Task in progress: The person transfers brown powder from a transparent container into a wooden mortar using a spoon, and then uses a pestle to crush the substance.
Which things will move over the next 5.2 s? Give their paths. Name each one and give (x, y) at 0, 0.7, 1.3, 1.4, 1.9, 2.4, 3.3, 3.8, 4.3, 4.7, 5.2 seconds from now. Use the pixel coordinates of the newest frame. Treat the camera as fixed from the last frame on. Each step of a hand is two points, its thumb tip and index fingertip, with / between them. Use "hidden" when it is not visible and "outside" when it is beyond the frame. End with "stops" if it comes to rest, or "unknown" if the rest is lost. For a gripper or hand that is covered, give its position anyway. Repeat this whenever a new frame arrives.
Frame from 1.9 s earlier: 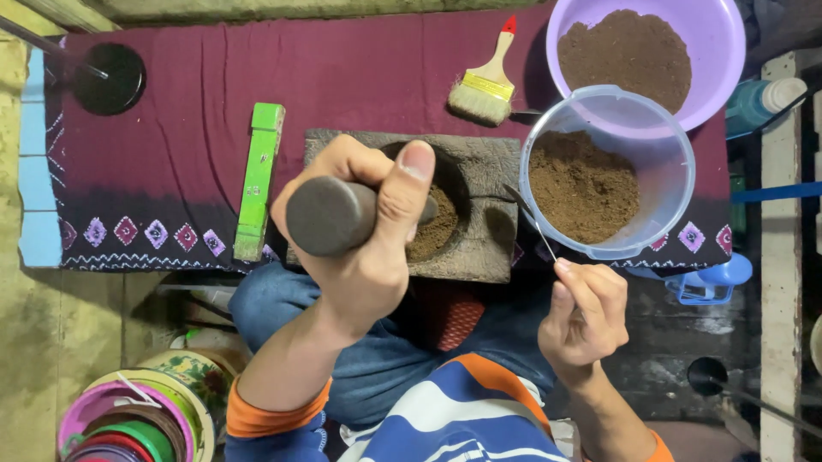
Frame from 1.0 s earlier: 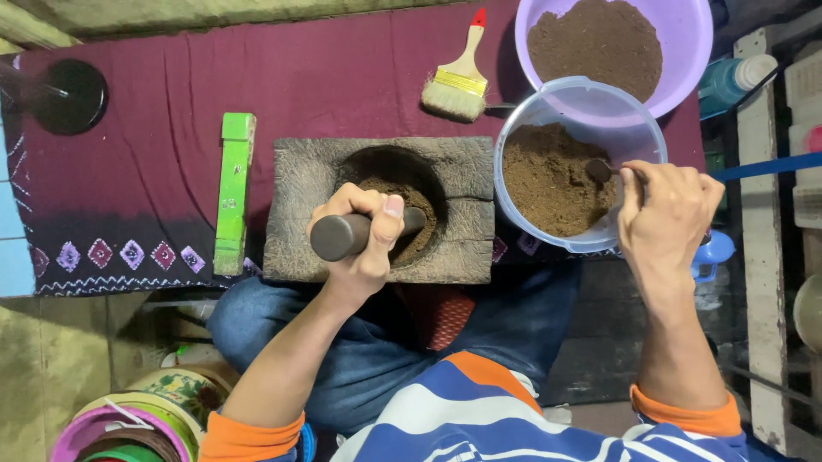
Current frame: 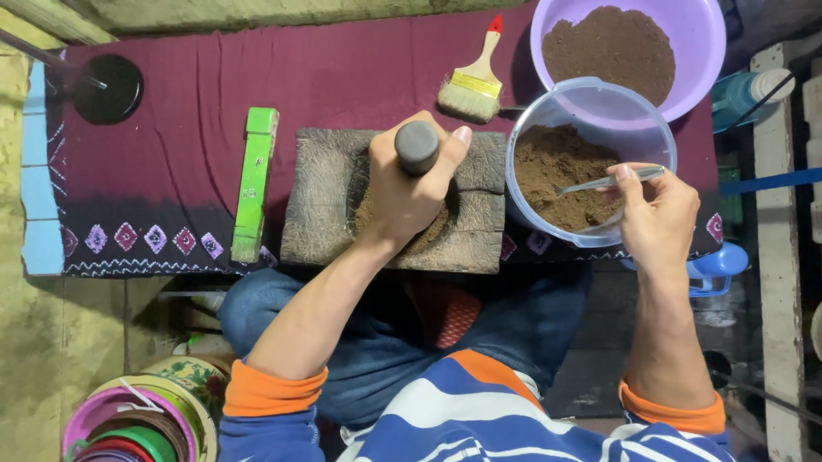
dark pestle: (415, 151) (338, 185) (341, 187) (339, 188) (318, 200) (302, 154) (309, 176) (305, 179) (301, 178) stops
metal spoon: (597, 184) (633, 158) (549, 163) (518, 169) (440, 197) (425, 182) (422, 214) (414, 175) (420, 208) (426, 179) (430, 215)
left hand: (465, 136)/(444, 174) (366, 145)/(355, 182) (374, 151)/(361, 185) (373, 153)/(362, 189) (347, 155)/(349, 198) (321, 112)/(335, 144) (321, 134)/(326, 174) (318, 134)/(327, 174) (317, 136)/(327, 173) (317, 135)/(328, 175) (312, 135)/(319, 175)
right hand: (623, 167)/(610, 171) (682, 139)/(666, 144) (589, 133)/(579, 140) (555, 142)/(544, 147) (458, 204)/(451, 196) (427, 192)/(422, 187) (426, 215)/(419, 211) (412, 179)/(408, 180) (426, 221)/(418, 221) (419, 179)/(420, 180) (429, 224)/(424, 219)

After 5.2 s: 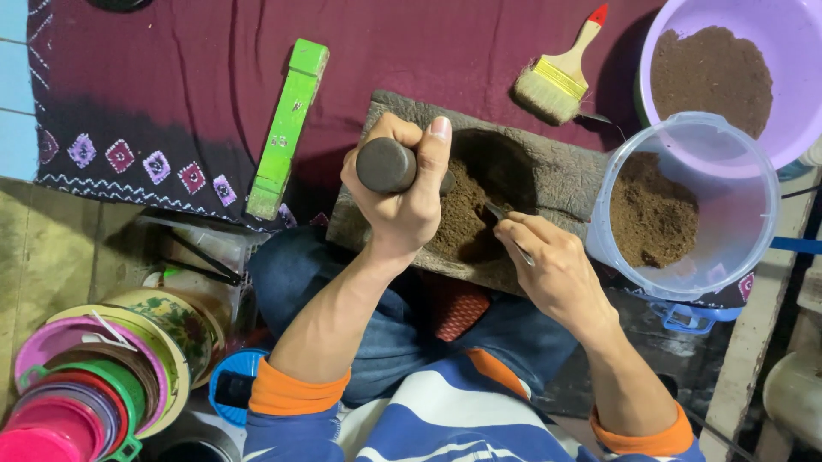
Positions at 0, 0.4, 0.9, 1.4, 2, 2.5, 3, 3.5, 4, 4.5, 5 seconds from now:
dark pestle: (399, 169) (407, 168) (402, 167) (419, 192) (395, 190) (398, 181) (479, 126) (403, 168) (423, 160) (515, 184) (433, 206)
metal spoon: (503, 225) (490, 178) (499, 211) (496, 172) (480, 182) (524, 232) (518, 173) (480, 186) (505, 235) (506, 220) (507, 207)
left hand: (432, 120)/(424, 169) (445, 122)/(431, 172) (454, 121)/(436, 172) (465, 144)/(450, 194) (439, 141)/(424, 194) (453, 127)/(426, 173) (534, 102)/(496, 147) (454, 117)/(439, 168) (484, 117)/(467, 165) (571, 168)/(529, 193) (511, 168)/(479, 208)
right hand: (500, 234)/(496, 228) (488, 185)/(486, 179) (501, 219)/(497, 214) (496, 174)/(487, 174) (485, 189)/(483, 195) (513, 235)/(510, 229) (498, 172)/(493, 169) (485, 194)/(483, 199) (501, 236)/(492, 236) (535, 185)/(538, 196) (501, 208)/(506, 218)

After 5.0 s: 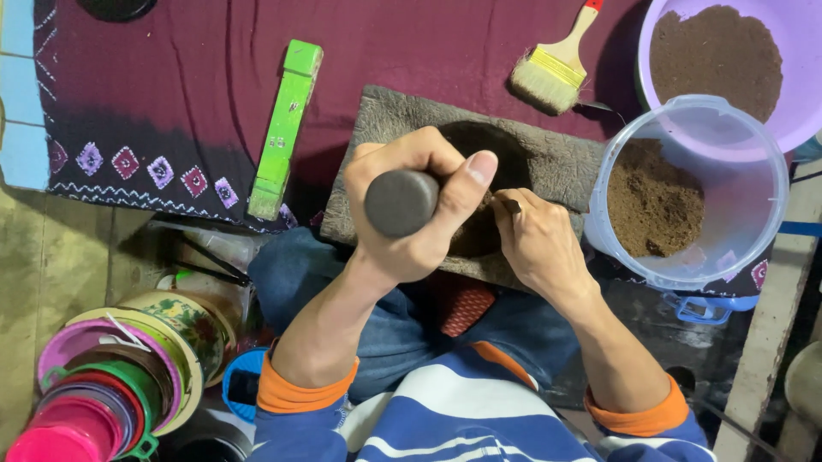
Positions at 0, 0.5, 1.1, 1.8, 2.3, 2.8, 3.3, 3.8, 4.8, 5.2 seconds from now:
dark pestle: (410, 200) (378, 285) (409, 219) (386, 255) (436, 197) (361, 266) (371, 226) (388, 189) (398, 210) (417, 213)
metal spoon: (501, 200) (508, 196) (512, 175) (503, 204) (481, 188) (457, 170) (486, 238) (466, 150) (498, 181) (473, 156)
left hand: (484, 159)/(457, 200) (468, 241)/(440, 276) (460, 171)/(436, 220) (444, 206)/(409, 253) (481, 154)/(454, 192) (433, 220)/(399, 259) (426, 172)/(401, 216) (432, 143)/(418, 188) (447, 161)/(431, 207) (470, 169)/(448, 213)
right hand: (495, 202)/(501, 212) (503, 199)/(504, 220) (505, 170)/(498, 172) (495, 203)/(490, 208) (497, 169)/(488, 166) (446, 178)/(440, 179) (484, 242)/(467, 232) (451, 154)/(447, 161) (501, 196)/(495, 197) (473, 161)/(472, 174)

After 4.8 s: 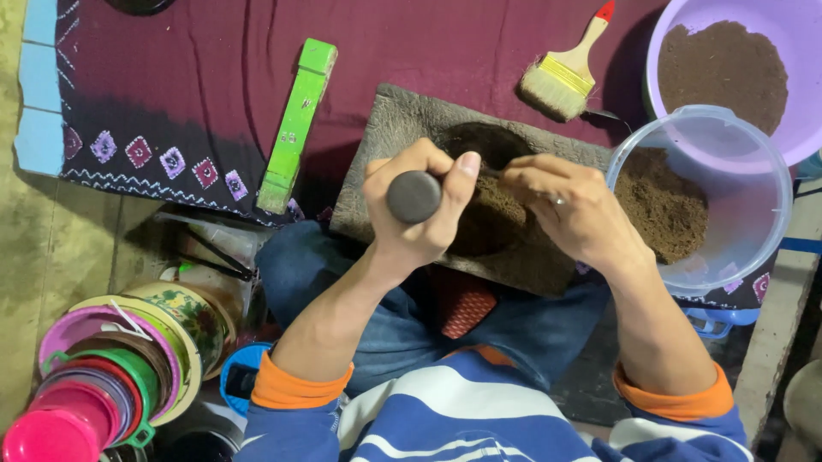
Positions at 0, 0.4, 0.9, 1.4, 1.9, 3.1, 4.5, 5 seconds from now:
dark pestle: (417, 196) (436, 201) (375, 236) (398, 167) (409, 202) (363, 199) (395, 172) (383, 174)
metal spoon: (511, 180) (487, 155) (487, 207) (509, 152) (506, 191) (441, 143) (470, 144) (476, 181)
left hand: (469, 151)/(450, 195) (490, 160)/(465, 203) (442, 190)/(407, 238) (444, 126)/(432, 173) (470, 155)/(444, 205) (419, 153)/(395, 208) (447, 128)/(429, 180) (435, 127)/(417, 182)
right hand: (513, 194)/(507, 195) (487, 160)/(485, 173) (487, 214)/(485, 218) (504, 164)/(494, 154) (489, 201)/(484, 206) (435, 162)/(460, 166) (472, 155)/(480, 166) (478, 189)/(482, 202)

